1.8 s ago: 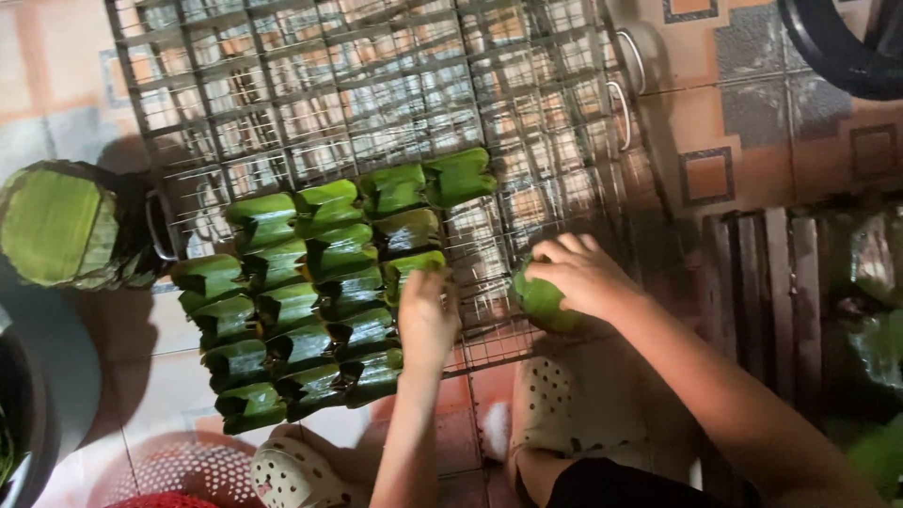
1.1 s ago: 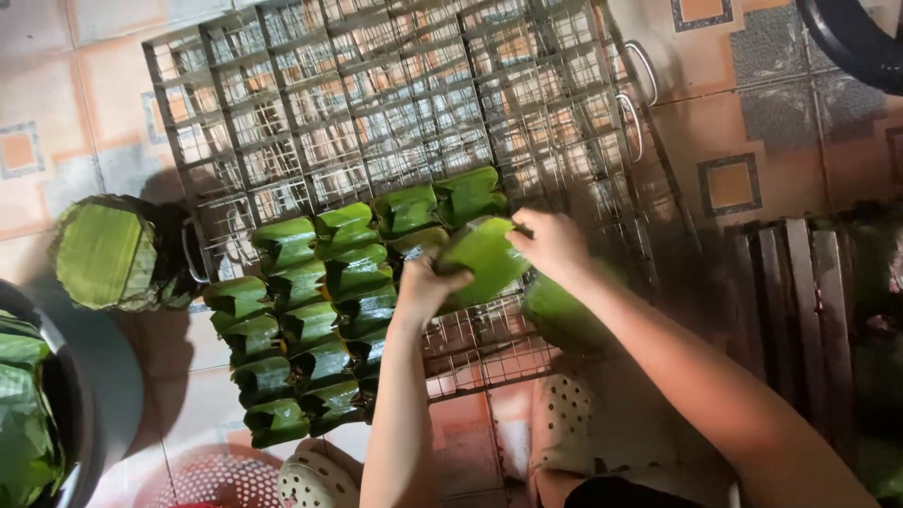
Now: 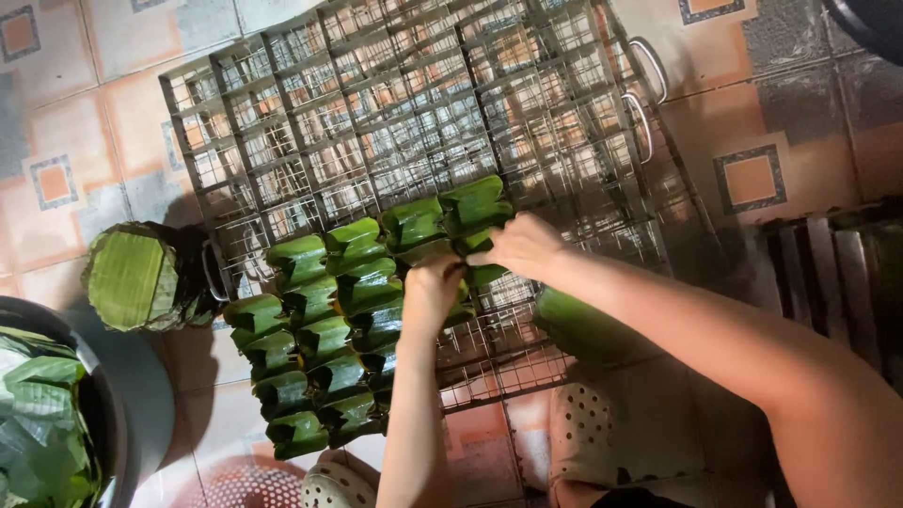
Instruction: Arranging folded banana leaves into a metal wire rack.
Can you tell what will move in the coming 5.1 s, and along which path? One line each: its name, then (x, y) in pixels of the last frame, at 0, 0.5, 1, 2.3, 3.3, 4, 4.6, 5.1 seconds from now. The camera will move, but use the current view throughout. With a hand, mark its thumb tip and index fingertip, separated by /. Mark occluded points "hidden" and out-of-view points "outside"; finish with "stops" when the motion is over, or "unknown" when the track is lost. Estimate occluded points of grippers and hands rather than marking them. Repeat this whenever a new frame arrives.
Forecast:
banana leaf piece: (480, 254) (500, 241) stops
banana leaf piece: hidden hidden (575, 294) (485, 287) (508, 284) stops
banana leaf piece: hidden hidden hidden hidden hidden (565, 315) (493, 326) (505, 327)
left hand: (452, 275)/(456, 258) (470, 255)/(471, 252) (542, 326)/(540, 324) (538, 297)/(535, 270) (483, 292)/(484, 286) (538, 327)/(534, 305) (544, 339)/(540, 307) (479, 341)/(480, 323)
right hand: (499, 253)/(473, 263) (580, 279)/(585, 264) (586, 305)/(595, 258) (534, 283)/(534, 273) (593, 292)/(584, 298) (594, 337)/(596, 327) (541, 321)/(544, 313) (550, 326)/(536, 318)

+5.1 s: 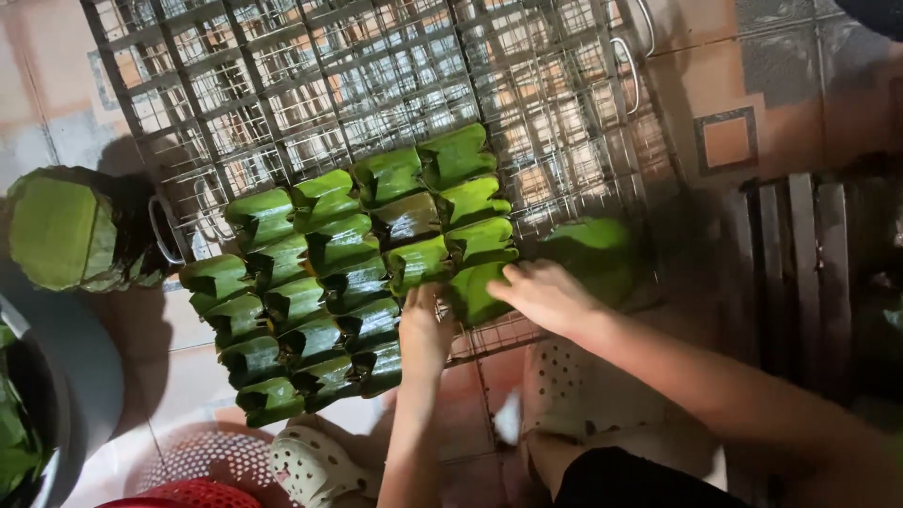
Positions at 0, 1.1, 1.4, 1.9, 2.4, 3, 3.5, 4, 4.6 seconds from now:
small stack of cut banana leaves: (593, 260) (593, 260) (593, 260) (593, 260) (593, 260) (589, 265) (527, 291) (395, 221) (395, 221)
banana leaf piece: (477, 292) (487, 280) stops
banana leaf piece: hidden (510, 301) (425, 304) (418, 311) (421, 325) (438, 298) stops
left hand: (449, 307)/(451, 287) (493, 331)/(473, 284) (392, 317)/(371, 293) (451, 324)/(445, 301) (405, 325)/(401, 317) (559, 259)/(532, 225) (494, 254)/(487, 260) (429, 295)/(410, 255) (533, 332)/(531, 297)
right hand: (523, 287)/(509, 279) (514, 291)/(509, 258) (455, 300)/(457, 294) (457, 313)/(455, 306) (453, 319)/(424, 312) (600, 258)/(624, 211) (567, 255)/(584, 254) (522, 282)/(523, 286) (530, 311)/(539, 305)

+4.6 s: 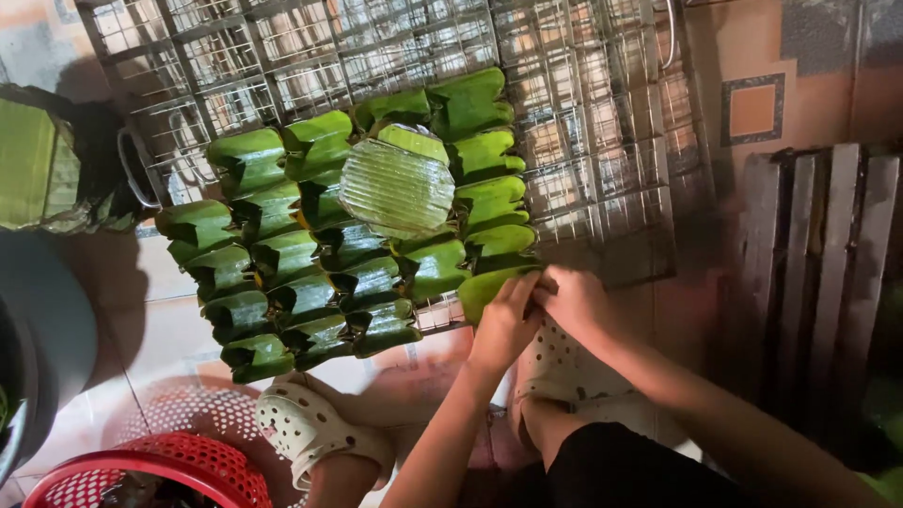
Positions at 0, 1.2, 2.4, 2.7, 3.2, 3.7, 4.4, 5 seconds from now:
banana leaf piece: (494, 292) (501, 297) (520, 292) stops
banana leaf piece: hidden hidden (418, 316) (421, 313) (433, 312) (448, 318) stops
banana leaf piece: hidden hidden (403, 212) (403, 212) (403, 212) (437, 209) (550, 253) (558, 217)
left hand: (538, 307)/(538, 272) (488, 313)/(495, 311) (466, 318)/(466, 290) (468, 308)/(466, 300) (423, 327)/(420, 319) (427, 251)/(420, 250) (526, 254)/(535, 205) (548, 227)/(541, 210)
right hand: (534, 285)/(543, 279) (493, 267)/(478, 251) (465, 304)/(467, 298) (481, 319)/(476, 312) (467, 315)/(435, 313) (476, 270)/(462, 237) (586, 232)/(579, 202) (582, 193)/(595, 182)

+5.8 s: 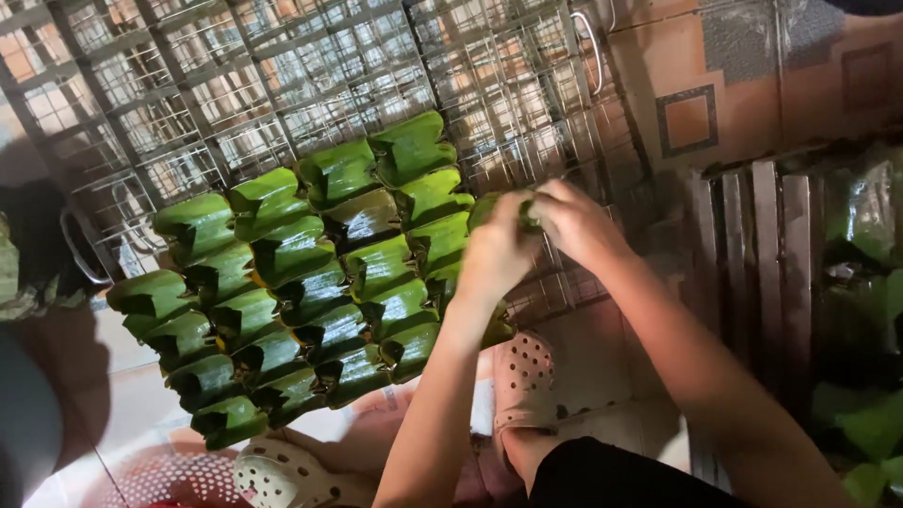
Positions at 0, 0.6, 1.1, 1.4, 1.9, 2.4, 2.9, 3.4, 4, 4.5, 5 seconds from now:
banana leaf piece: (501, 212) (497, 223) (520, 209) stops
thick stack of cut banana leaves: outside outside outside outside outside outside outside outside (10, 237) outside (9, 242)
left hand: (521, 237)/(520, 197) (492, 229)/(492, 229) (477, 236)/(478, 235) (464, 239)/(461, 228) (57, 278)/outside outside (29, 246)/outside outside (28, 252)/outside outside outside
right hand: (540, 215)/(535, 212) (532, 221)/(511, 217) (603, 155)/(647, 114) (591, 162)/(623, 121) (599, 172)/(629, 127) (605, 169)/(634, 126) (606, 178)/(634, 146) (599, 168)/(618, 139) (354, 203)/(336, 191) outside (1, 241)/(47, 226)

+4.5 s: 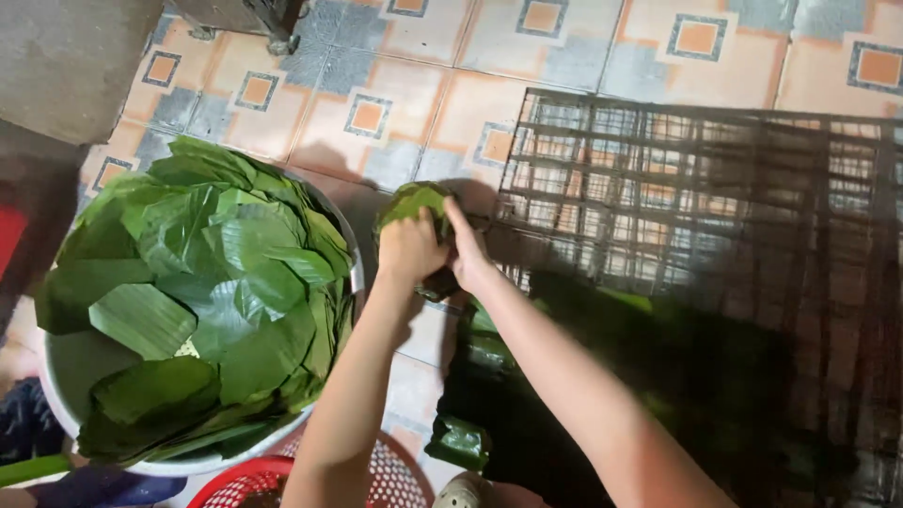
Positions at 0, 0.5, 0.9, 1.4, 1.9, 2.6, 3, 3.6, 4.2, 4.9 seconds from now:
thick stack of cut banana leaves: (418, 216) (439, 233) (554, 321) (576, 366) (577, 375) (606, 360) stops
banana leaf piece: hidden hidden hidden hidden hidden (776, 401) (795, 389) outside (833, 418) (867, 433)
left hand: (441, 243)/(420, 213) (411, 199)/(397, 200) (497, 283)/(490, 248) (570, 385)/(570, 339) (584, 406)/(583, 371) (763, 392)/(743, 356) (836, 451)/(864, 408) outside (791, 401)/(774, 381) (808, 408)/(830, 391)
right hand: (448, 201)/(438, 210) (446, 232)/(453, 235) (573, 338)/(560, 314) outside outside (818, 416)/(830, 417) (827, 417)/(824, 414) outside (846, 431)/(863, 431) (839, 417)/(844, 419)

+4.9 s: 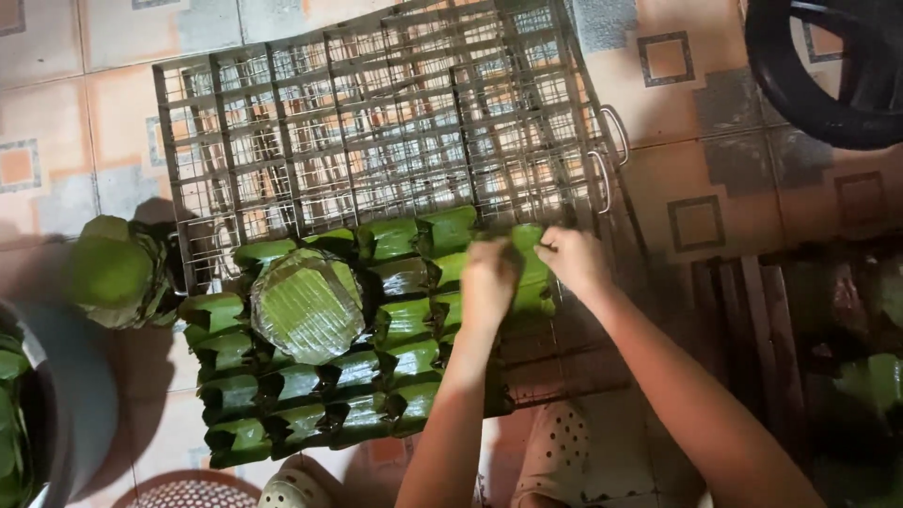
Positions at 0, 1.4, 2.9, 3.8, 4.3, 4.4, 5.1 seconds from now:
banana leaf piece: (525, 257) (505, 271) stops
banana leaf piece: hidden hidden (437, 341) (481, 233) (480, 227) (484, 228) (479, 241)
left hand: (490, 259)/(490, 237) (392, 291)/(386, 279) (401, 355)/(432, 319) (464, 243)/(451, 215) (515, 239)/(519, 225) (515, 260)/(515, 219) (468, 238)/(467, 228)
right hand: (538, 248)/(544, 248) (611, 283)/(629, 296) (444, 342)/(453, 300) (511, 219)/(510, 216) (519, 223)/(518, 222) (518, 227)/(515, 225) (498, 244)/(478, 213)

